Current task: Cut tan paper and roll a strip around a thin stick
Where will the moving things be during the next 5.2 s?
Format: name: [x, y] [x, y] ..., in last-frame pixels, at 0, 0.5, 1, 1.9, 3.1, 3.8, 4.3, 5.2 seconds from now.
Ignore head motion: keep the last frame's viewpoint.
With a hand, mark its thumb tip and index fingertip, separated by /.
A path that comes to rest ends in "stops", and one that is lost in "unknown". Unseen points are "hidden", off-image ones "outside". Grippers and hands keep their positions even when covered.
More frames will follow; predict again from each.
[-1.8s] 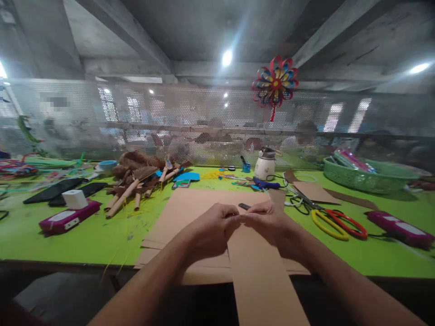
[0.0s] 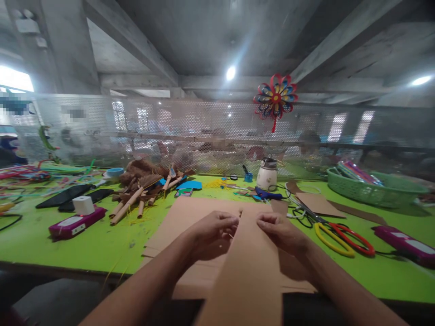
long tan paper strip: [247, 268] [245, 276] [237, 292] [243, 302] [242, 280] [236, 273] [239, 271] [244, 273]
left hand: [240, 221]/[244, 229] [239, 239]/[240, 238] [230, 235]/[233, 237] [231, 236]/[234, 238] unknown
right hand: [257, 225]/[253, 229] [242, 234]/[243, 241] [246, 236]/[244, 240] [246, 237]/[246, 244] [249, 241]/[246, 245] [248, 237]/[241, 238] [241, 226]/[256, 241] [241, 227]/[252, 234]

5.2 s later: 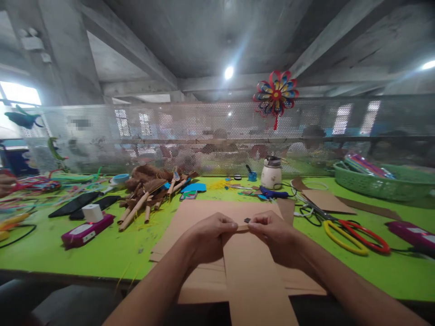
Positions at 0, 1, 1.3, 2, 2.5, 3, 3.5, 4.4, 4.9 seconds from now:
long tan paper strip: [253, 275] [253, 313] [247, 316] [247, 293] [245, 302] [253, 311] [253, 313] [239, 314] [234, 315]
left hand: [243, 231]/[227, 239] [245, 229]/[240, 239] [243, 231]/[241, 237] [236, 232]/[233, 239] [235, 233]/[231, 239] [237, 234]/[234, 240] [233, 233]/[232, 234] [231, 236]/[231, 237] [228, 236]/[227, 238]
right hand: [248, 229]/[259, 235] [253, 229]/[264, 238] [248, 233]/[254, 241] [247, 231]/[255, 242] [245, 229]/[247, 236] [246, 231]/[251, 239] [240, 233]/[241, 237] [242, 234]/[244, 239] [249, 236]/[258, 246]

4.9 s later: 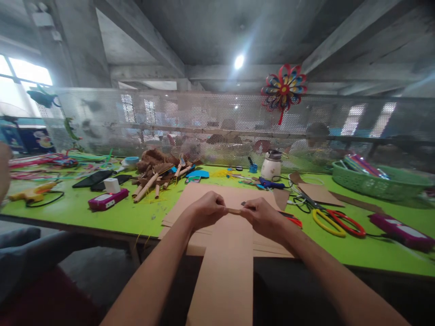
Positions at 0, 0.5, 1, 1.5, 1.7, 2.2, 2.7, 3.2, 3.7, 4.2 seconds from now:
long tan paper strip: [227, 267] [245, 249] [243, 242] [241, 236] [234, 236] [234, 237] [236, 259] [239, 263] [239, 266] [239, 268]
left hand: [226, 212]/[225, 214] [234, 207]/[234, 208] [235, 207]/[237, 209] [230, 198]/[234, 207] [234, 213]/[234, 214] [227, 212]/[231, 213] [230, 215]/[233, 214] [230, 215]/[235, 217] [228, 216]/[231, 219] [229, 215]/[228, 218]
right hand: [244, 212]/[251, 221] [245, 211]/[238, 200] unknown

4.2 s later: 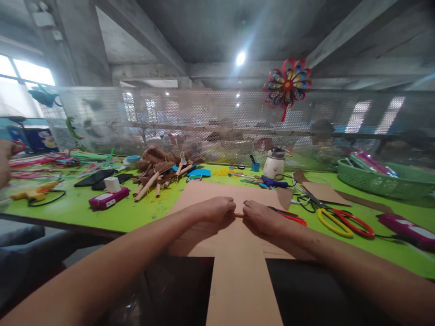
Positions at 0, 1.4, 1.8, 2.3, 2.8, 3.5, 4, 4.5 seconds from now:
long tan paper strip: [241, 269] [244, 251] [239, 248] [241, 245] [242, 239] [247, 235] [245, 238] [244, 248]
left hand: [230, 215]/[230, 217] [232, 206]/[222, 212] [232, 207]/[229, 212] [239, 202]/[238, 209] [236, 204]/[234, 212] [237, 202]/[232, 212] [238, 206]/[235, 216] [234, 202]/[232, 211]
right hand: [247, 218]/[247, 220] [247, 213]/[244, 215] [244, 203]/[244, 206] [244, 202]/[249, 209] [246, 195]/[251, 207] [248, 198]/[247, 207] unknown

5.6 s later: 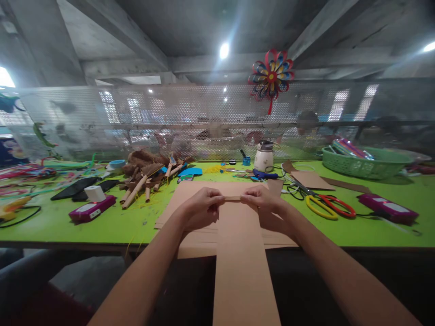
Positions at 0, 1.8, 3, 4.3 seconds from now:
long tan paper strip: [242, 257] [247, 264] [243, 272] [239, 264]
left hand: [229, 201]/[221, 209] [231, 201]/[232, 208] [230, 211]/[231, 214] unknown
right hand: [241, 199]/[250, 206] [238, 205]/[238, 210] [242, 211]/[245, 218] [247, 214]/[242, 214]

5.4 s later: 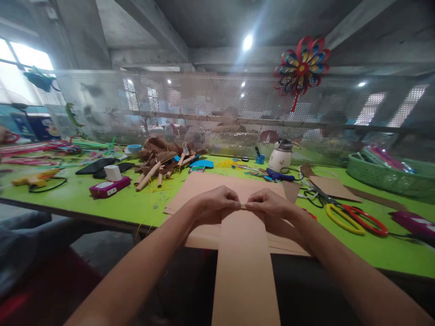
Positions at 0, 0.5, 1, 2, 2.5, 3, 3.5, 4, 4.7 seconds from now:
long tan paper strip: [245, 264] [247, 267] [241, 261] [243, 255] [240, 248] [228, 250] [236, 262] [241, 267] [241, 268]
left hand: [240, 209]/[239, 212] [243, 210]/[240, 214] [235, 205]/[230, 211] [234, 196]/[224, 201] [246, 203]/[242, 210] [235, 181]/[239, 192] [239, 206]/[239, 208] [236, 209]/[235, 209] [229, 208]/[232, 209]
right hand: [246, 208]/[253, 216] [244, 213]/[245, 218] [249, 208]/[252, 214] [260, 188]/[263, 200] [253, 211]/[248, 208] [253, 211]/[252, 216] [250, 207]/[248, 213] [240, 209]/[242, 210] [248, 209]/[248, 212]

